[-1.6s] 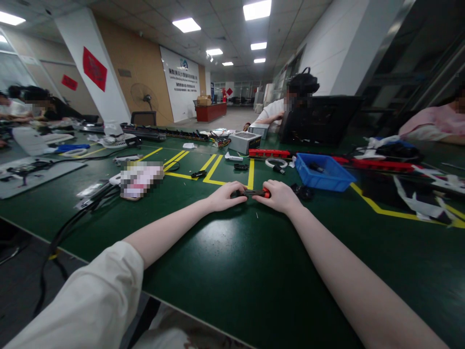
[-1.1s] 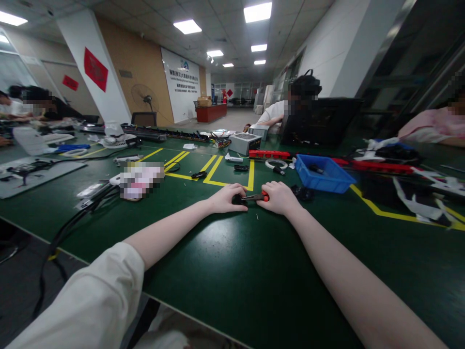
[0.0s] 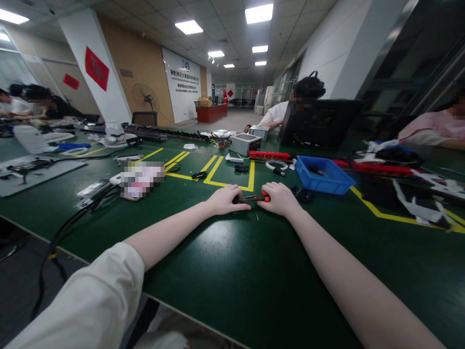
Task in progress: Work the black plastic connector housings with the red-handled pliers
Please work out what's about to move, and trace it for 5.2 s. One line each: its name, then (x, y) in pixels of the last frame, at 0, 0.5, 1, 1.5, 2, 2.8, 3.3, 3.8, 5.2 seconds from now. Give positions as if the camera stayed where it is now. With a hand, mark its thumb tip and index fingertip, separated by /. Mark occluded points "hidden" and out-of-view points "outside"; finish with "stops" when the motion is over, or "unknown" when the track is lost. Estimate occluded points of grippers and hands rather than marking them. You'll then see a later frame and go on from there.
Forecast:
left hand: (250, 208)/(240, 200) (250, 208)/(240, 202) (250, 208)/(242, 201) (247, 210)/(244, 202) (245, 210)/(244, 203) (249, 208)/(248, 191) (250, 207)/(243, 200) (251, 208)/(240, 202) (250, 207)/(247, 202)

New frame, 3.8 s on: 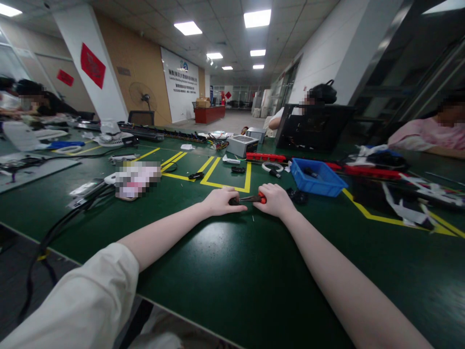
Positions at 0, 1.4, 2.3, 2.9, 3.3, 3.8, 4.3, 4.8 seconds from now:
left hand: (247, 208)/(236, 203) (245, 208)/(243, 203) (246, 207)/(239, 204) (245, 205)/(240, 203) (245, 206)/(243, 201) (245, 206)/(243, 203) (244, 208)/(244, 204) (237, 212)/(245, 203)

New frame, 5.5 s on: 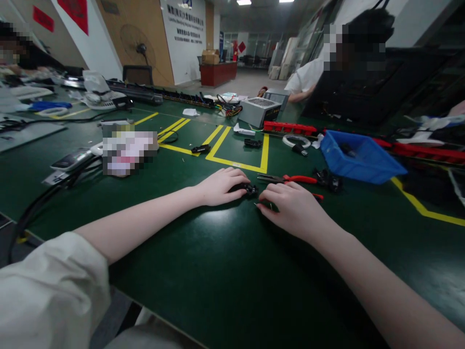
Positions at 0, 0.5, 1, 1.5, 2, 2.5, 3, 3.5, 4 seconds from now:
left hand: (246, 192)/(251, 186) (246, 194)/(250, 186) (245, 195)/(250, 185) (246, 197)/(253, 189) (248, 201)/(254, 197) (247, 200)/(255, 196) (249, 199)/(254, 197) (249, 200)/(255, 195) (249, 201)/(256, 193)
right hand: (259, 201)/(260, 204) (259, 205)/(258, 204) (268, 204)/(269, 206) (265, 193)/(257, 194) (258, 192)/(254, 194) (258, 192)/(255, 195) (257, 191)/(257, 195) (255, 190)/(257, 194) (261, 189)/(261, 188)

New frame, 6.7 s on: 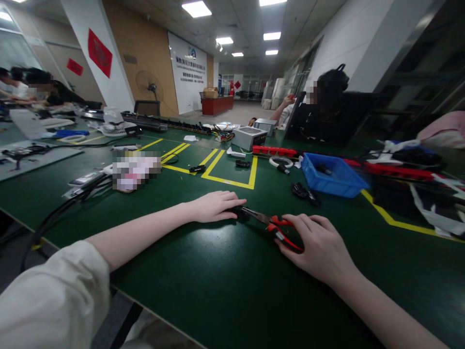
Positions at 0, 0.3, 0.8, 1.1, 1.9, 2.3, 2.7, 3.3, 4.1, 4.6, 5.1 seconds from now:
left hand: (236, 217)/(247, 203) (240, 222)/(244, 208) (243, 228)/(233, 213) (242, 228)/(233, 214) (241, 229)/(236, 213) (241, 230)/(235, 215) (241, 225)/(231, 219) (241, 227)/(234, 216) (241, 225)/(249, 212) stops

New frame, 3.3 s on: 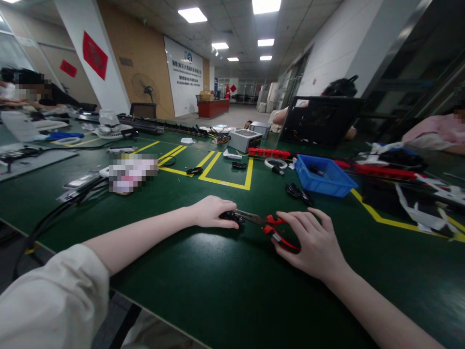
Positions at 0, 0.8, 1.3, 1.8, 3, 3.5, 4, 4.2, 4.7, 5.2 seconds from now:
black plastic connector housing: (232, 217) (231, 216) (231, 216) (231, 217) (228, 213) (228, 211) stops
left hand: (238, 226)/(231, 217) (237, 225)/(245, 212) (237, 226)/(246, 212) (237, 226)/(246, 212) (234, 224)/(236, 215) (234, 224)/(237, 214) (234, 222)/(238, 213) (233, 222)/(239, 212) stops
right hand: (277, 237)/(277, 214) (276, 239)/(274, 217) (275, 240)/(273, 220) (274, 242)/(273, 225) (275, 238)/(276, 219) (275, 239)/(274, 218) (275, 237)/(273, 215) stops

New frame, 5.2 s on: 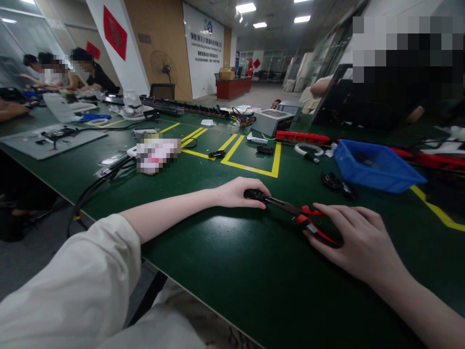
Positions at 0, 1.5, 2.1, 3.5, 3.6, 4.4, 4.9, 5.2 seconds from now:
black plastic connector housing: (255, 196) (256, 203) (254, 207) (255, 206) (255, 205) (255, 206) (253, 204) (256, 200)
left hand: (264, 209)/(270, 199) (261, 217)/(280, 197) (258, 225)/(268, 205) (261, 223)/(278, 195) (261, 223)/(278, 195) (260, 222)/(277, 196) (261, 219)/(274, 200) (261, 212)/(274, 194)

